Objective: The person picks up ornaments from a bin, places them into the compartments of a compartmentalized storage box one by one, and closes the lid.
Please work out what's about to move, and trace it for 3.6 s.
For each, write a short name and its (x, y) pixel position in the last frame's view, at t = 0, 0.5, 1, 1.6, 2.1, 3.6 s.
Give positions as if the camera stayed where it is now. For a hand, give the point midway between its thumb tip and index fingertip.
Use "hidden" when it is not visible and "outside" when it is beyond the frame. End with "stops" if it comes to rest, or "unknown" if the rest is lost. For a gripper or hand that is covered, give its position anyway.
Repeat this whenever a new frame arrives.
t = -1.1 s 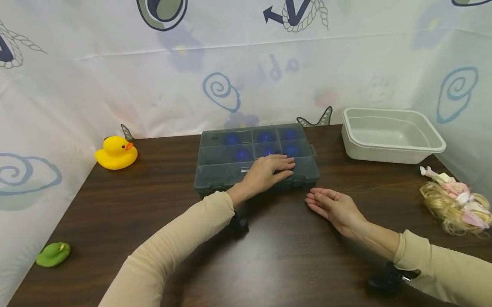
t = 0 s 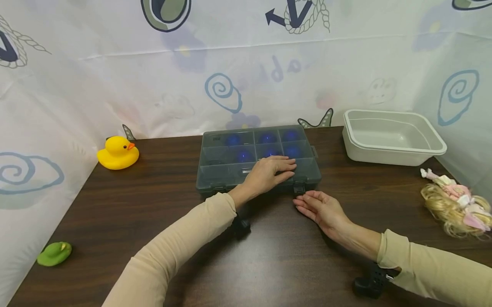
left hand: (289, 170) (288, 170) (288, 170) (213, 165) (204, 171) (205, 172)
right hand: (297, 194) (293, 184) (291, 184) (249, 199) (220, 200) (213, 196)

